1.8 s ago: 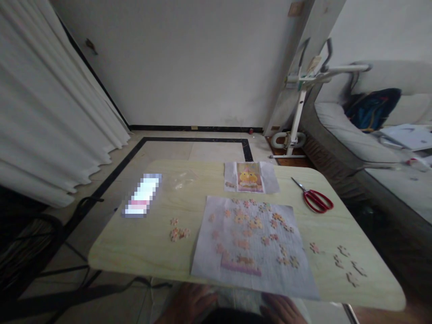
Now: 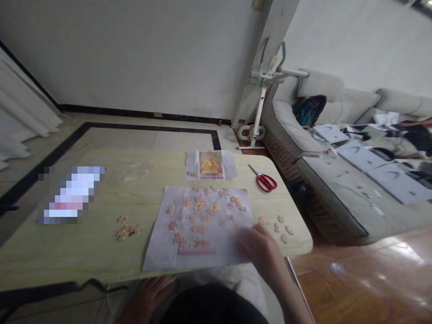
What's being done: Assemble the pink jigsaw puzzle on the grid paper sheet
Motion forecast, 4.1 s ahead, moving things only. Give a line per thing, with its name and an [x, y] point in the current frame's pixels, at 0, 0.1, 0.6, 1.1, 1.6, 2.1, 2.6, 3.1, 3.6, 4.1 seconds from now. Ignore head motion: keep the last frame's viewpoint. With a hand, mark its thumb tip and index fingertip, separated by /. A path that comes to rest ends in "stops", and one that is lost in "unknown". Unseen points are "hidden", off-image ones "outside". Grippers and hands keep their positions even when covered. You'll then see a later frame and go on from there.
right hand: [241, 238]/[239, 234] [239, 238]/[238, 236] [239, 239]/[241, 247] [240, 241]/[239, 247] [237, 240]/[236, 241] [236, 241]/[234, 239] [237, 240]/[236, 239] [236, 241]/[233, 234] [234, 247]/[229, 242] [244, 237]/[243, 235]

